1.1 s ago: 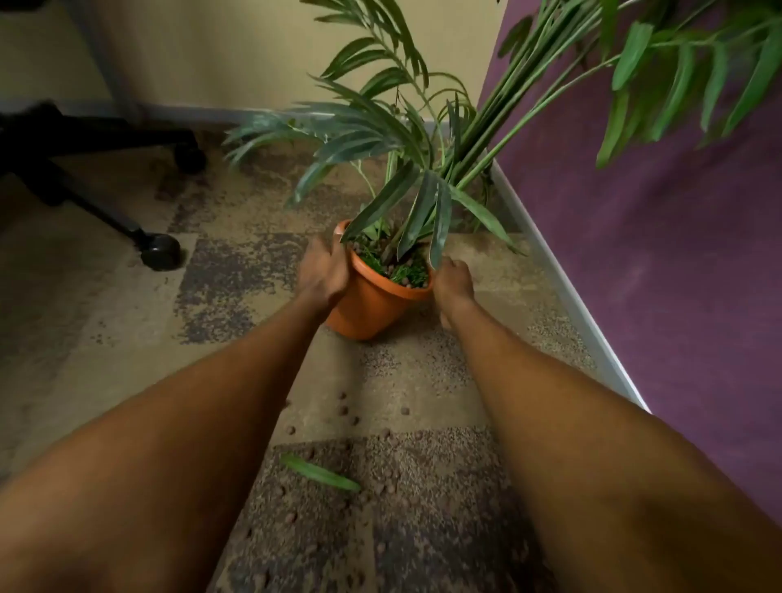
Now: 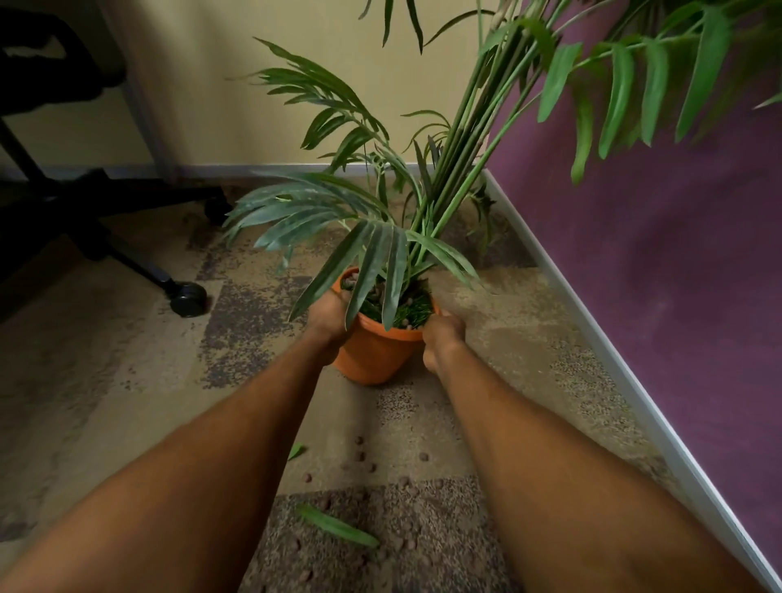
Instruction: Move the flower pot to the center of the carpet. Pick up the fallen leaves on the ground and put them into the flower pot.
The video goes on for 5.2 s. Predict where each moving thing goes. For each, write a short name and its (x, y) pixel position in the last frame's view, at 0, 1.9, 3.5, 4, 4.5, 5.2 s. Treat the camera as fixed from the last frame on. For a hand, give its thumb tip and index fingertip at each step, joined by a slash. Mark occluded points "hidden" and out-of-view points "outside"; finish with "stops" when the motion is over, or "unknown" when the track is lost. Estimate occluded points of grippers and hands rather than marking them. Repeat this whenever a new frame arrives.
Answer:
orange flower pot with palm plant: (381, 333) hidden (366, 345) (366, 345) (361, 355) (361, 355)

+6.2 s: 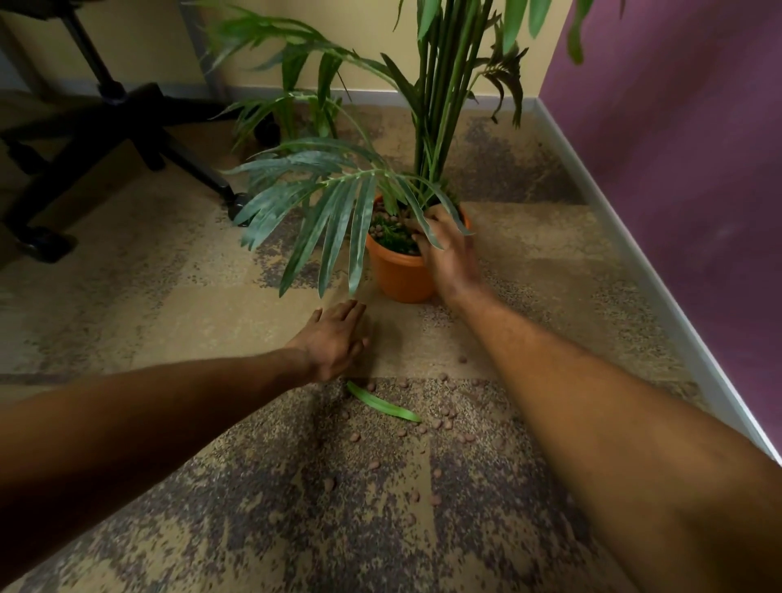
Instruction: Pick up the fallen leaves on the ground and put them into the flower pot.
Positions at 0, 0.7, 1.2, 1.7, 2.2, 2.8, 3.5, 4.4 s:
long green leaf: (382, 405) (382, 405) (359, 390) (351, 397) (371, 323) (384, 343) (399, 250) (392, 238)
small green leaf: (336, 345) (336, 345) (342, 345) (347, 346) (353, 348) (382, 360) (395, 245) (389, 236)
left hand: (364, 338)/(360, 301) (324, 352)/(316, 311) (338, 361)/(342, 336) (336, 351)/(337, 343) (347, 330)/(349, 322) (377, 316)/(380, 313) (361, 252)/(373, 275) (330, 342)/(327, 311)
right hand: (415, 231)/(408, 222) (362, 341)/(361, 322) (362, 404)/(356, 380) (361, 398)/(363, 396) (374, 334)/(380, 331) (390, 323)/(392, 316) (419, 271)/(418, 260) (417, 244)/(420, 235)

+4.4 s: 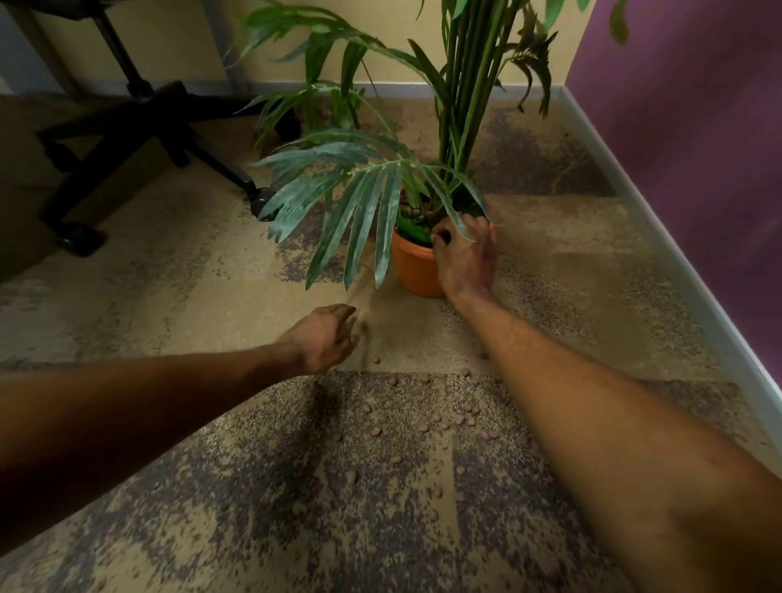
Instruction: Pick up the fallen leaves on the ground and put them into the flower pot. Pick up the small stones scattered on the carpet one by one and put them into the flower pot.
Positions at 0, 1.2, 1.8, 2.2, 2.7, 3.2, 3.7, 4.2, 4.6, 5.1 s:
long green leaf: (415, 231) (429, 243) stops
small brown stone: (393, 380) hidden (371, 367) (380, 381) (400, 283) (436, 220) hidden hidden hidden hidden
small brown stone: (376, 432) (376, 432) (376, 432) (376, 432) (376, 432) (376, 432) (376, 432) (370, 430) (365, 429) (332, 441)
left hand: (351, 336)/(349, 305) (308, 391)/(301, 359) (332, 380)/(324, 347) (333, 379)/(325, 345) (335, 376)/(327, 342) (335, 376)/(328, 343) (334, 375)/(327, 343) (332, 377)/(327, 345) (330, 381)/(326, 350) (329, 382)/(326, 349)
right hand: (441, 237)/(443, 228) (339, 382)/(333, 383) (375, 359)/(369, 359) (386, 384)/(380, 379) (406, 283)/(400, 277) (446, 218)/(443, 198) (406, 275)/(407, 253) (357, 433)/(357, 399) (360, 434)/(356, 425) (334, 444)/(329, 439)

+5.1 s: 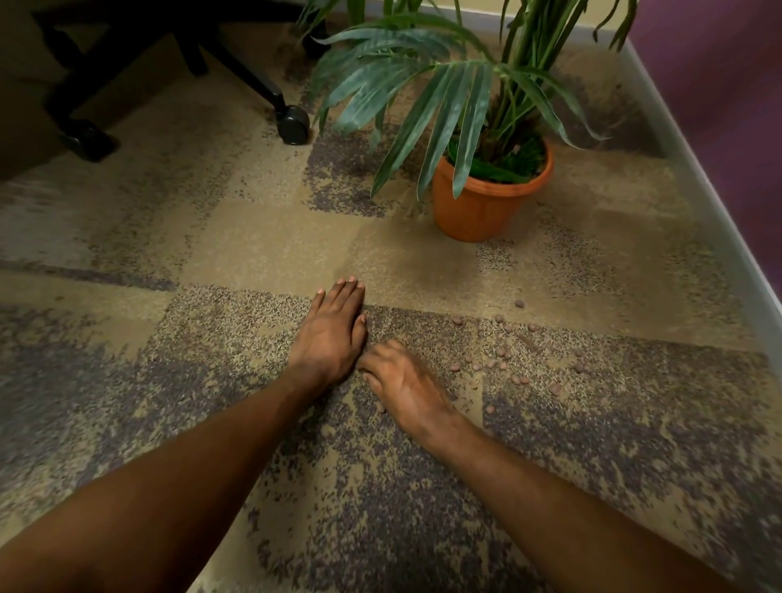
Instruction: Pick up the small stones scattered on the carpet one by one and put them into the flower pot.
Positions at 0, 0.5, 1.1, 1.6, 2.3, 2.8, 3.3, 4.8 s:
small brown stone: (363, 370) (463, 222) (514, 151) hidden hidden hidden hidden hidden
small brown stone: (380, 406) (380, 406) (380, 406) (380, 406) (396, 398) (433, 360) (453, 321) (513, 158)
left hand: (360, 314)/(357, 282) (388, 310)/(383, 277) stops
right hand: (365, 374)/(360, 368) (468, 220)/(468, 211) (528, 156)/(518, 140) (435, 305)/(432, 288) (406, 405)/(393, 393) (437, 368)/(425, 357) (461, 325)/(451, 320) (520, 169)/(525, 147)

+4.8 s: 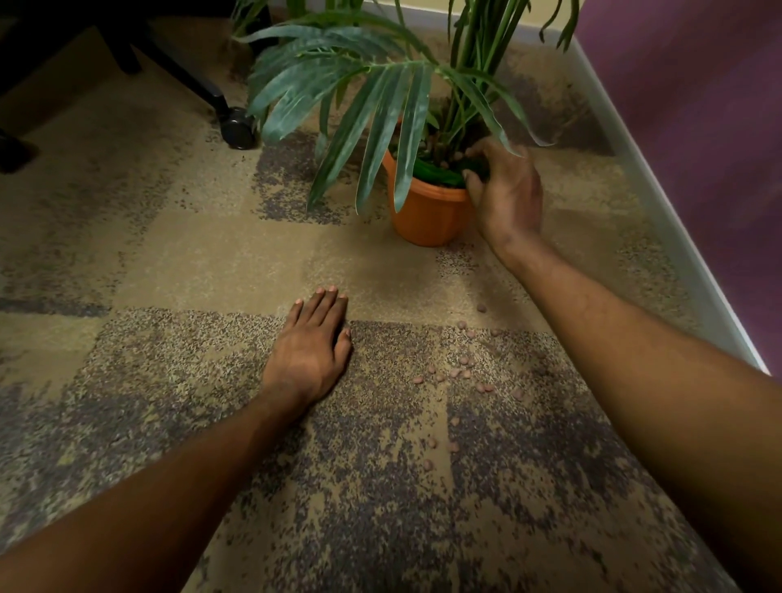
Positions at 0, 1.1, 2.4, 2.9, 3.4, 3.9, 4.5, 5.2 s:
small brown stone: (480, 307) (480, 307) (469, 153) hidden hidden hidden hidden hidden
small brown stone: (461, 325) (461, 325) (448, 334) (427, 288) (426, 150) (424, 149) hidden hidden
left hand: (345, 328)/(338, 292) (427, 334)/(429, 300) (445, 340)/(454, 338) (420, 290)/(427, 279) (411, 165)/(425, 156) (414, 162)/(426, 140) (422, 319)/(421, 277) (447, 351)/(457, 327)
right hand: (472, 173)/(477, 150) (495, 330)/(488, 314) (487, 164)/(471, 152) (497, 193)/(493, 164) (466, 312)/(466, 292) (453, 356)/(449, 334) (485, 382)/(491, 351) (545, 384)/(535, 356)

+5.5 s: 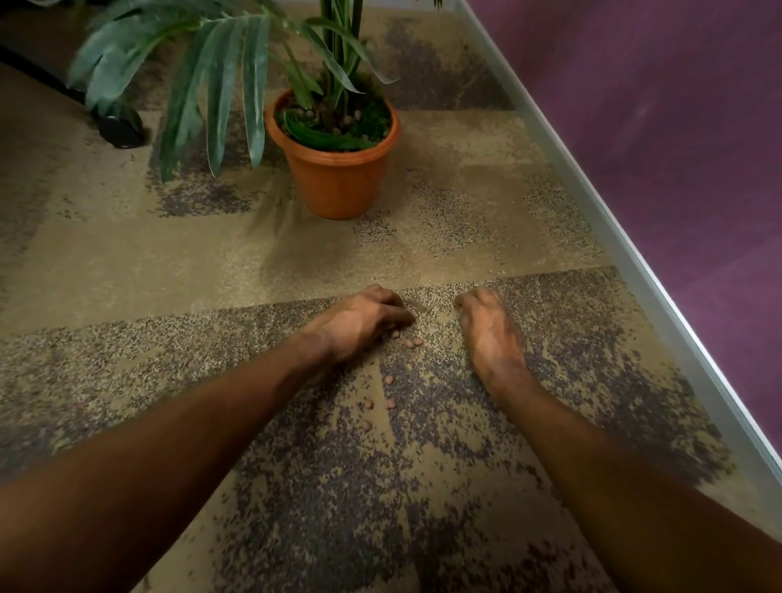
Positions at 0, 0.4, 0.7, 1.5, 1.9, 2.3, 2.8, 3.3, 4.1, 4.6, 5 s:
small brown stone: (461, 306) (388, 169) (360, 114) hidden hidden hidden hidden hidden hidden hidden hidden
small brown stone: (403, 323) (401, 324) (374, 308) (312, 130) (332, 119) hidden hidden hidden hidden hidden hidden
small brown stone: hidden hidden hidden (382, 334) (382, 334) (382, 334) (382, 334) (375, 335) (344, 114) (341, 117) hidden
left hand: (393, 324)/(414, 314) (399, 332)/(405, 328) (371, 311)/(382, 304) (304, 139)/(308, 121) (326, 120)/(328, 99) (304, 217)/(307, 195) (310, 303)/(302, 271) stops
right hand: (464, 314)/(456, 295) (395, 175)/(383, 169) (363, 107)/(351, 107) (385, 260)/(391, 230) (397, 306)/(402, 278) (395, 330)/(399, 303) (386, 346)/(378, 320) (392, 344)/(376, 329) (357, 118)/(344, 108) (358, 119)/(349, 110) (357, 288)/(356, 273)

